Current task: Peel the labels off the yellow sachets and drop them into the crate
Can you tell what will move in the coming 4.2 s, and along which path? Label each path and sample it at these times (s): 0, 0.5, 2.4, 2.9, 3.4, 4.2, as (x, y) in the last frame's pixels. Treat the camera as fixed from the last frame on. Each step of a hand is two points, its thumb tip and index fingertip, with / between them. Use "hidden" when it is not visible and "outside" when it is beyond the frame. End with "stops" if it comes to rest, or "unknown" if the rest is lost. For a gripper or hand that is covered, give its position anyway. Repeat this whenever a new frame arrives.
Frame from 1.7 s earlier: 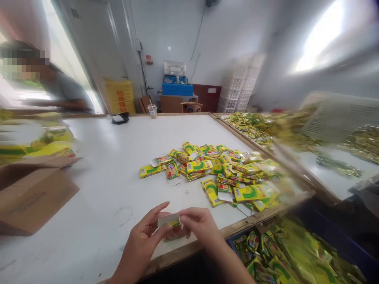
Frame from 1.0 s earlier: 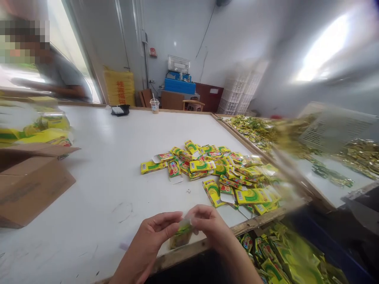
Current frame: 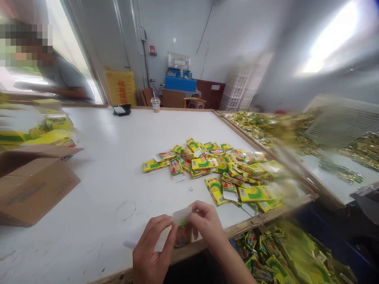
yellow sachet box: (182, 229) (182, 229) (285, 236) hidden hidden hidden
yellow sachet box: (204, 163) (204, 163) (204, 163) (202, 186) (179, 232) (181, 232)
left hand: (175, 226)/(175, 221) (175, 224)/(176, 225) (204, 187)/(205, 177) (206, 183)/(205, 182) (179, 225)/(183, 212) (175, 230)/(181, 217)
right hand: (191, 217)/(188, 217) (191, 232)/(190, 231) (291, 236)/(289, 228) (244, 218)/(237, 212) (183, 221)/(179, 216) (186, 225)/(185, 219)

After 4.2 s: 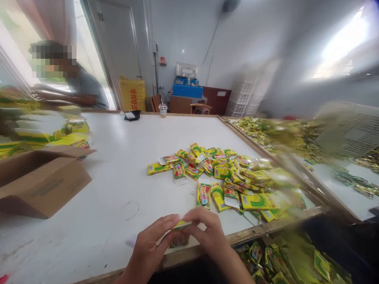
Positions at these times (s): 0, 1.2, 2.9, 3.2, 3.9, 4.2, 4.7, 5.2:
yellow sachet box: (179, 234) (188, 231) hidden hidden hidden hidden hidden hidden
yellow sachet box: (179, 171) (179, 171) (178, 169) (183, 179) (199, 206) (185, 228) (187, 230) (180, 235)
yellow sachet box: (193, 171) (193, 171) (193, 171) (193, 171) (194, 189) (185, 204) stops
left hand: (174, 231)/(179, 219) (182, 232)/(185, 220) (186, 174)/(178, 165) (188, 181)/(180, 171) (205, 211)/(205, 200) (177, 216)/(182, 219) (183, 222)/(189, 216) (174, 229)/(174, 230)
right hand: (184, 227)/(184, 221) (204, 221)/(197, 218) unknown

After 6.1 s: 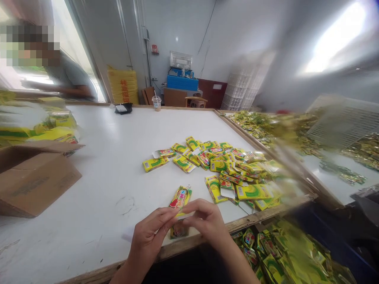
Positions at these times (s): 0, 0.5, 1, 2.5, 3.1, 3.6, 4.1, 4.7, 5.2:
yellow sachet box: (181, 198) (181, 198) (184, 201) (173, 229) (175, 226) (174, 230) (174, 229) (184, 226) hidden
yellow sachet box: (155, 163) (155, 163) (155, 163) (155, 163) (155, 163) (155, 163) (155, 163) (155, 163) (165, 170)
left hand: (174, 222)/(180, 212) (176, 236)/(181, 222) (182, 208)/(181, 186) (172, 220)/(179, 217) (167, 220)/(174, 211) (167, 225)/(169, 214) (169, 227)/(174, 215) (172, 227)/(176, 210) (167, 175)/(166, 171)
right hand: (184, 221)/(185, 212) (188, 230)/(182, 225) (291, 228)/(287, 219) (181, 228)/(180, 224) (184, 215)/(177, 209) (182, 216)/(174, 213) (178, 217)/(177, 213) (201, 225)/(196, 222) unknown

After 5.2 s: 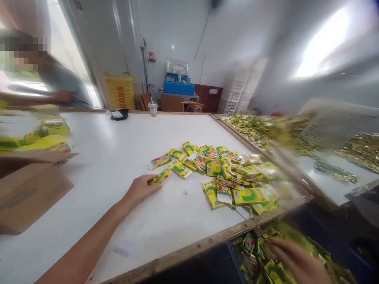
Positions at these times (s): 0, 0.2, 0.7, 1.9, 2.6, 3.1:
yellow sachet box: (160, 177) (175, 219) (168, 238) (167, 238) hidden hidden
yellow sachet box: (212, 194) (212, 194) (212, 194) (212, 194) (213, 196) (188, 221)
left hand: (163, 182)/(161, 178) (170, 220)/(178, 208) (166, 231)/(172, 218) (163, 242)/(170, 228) (220, 214)/(221, 194) (172, 221)/(173, 215)

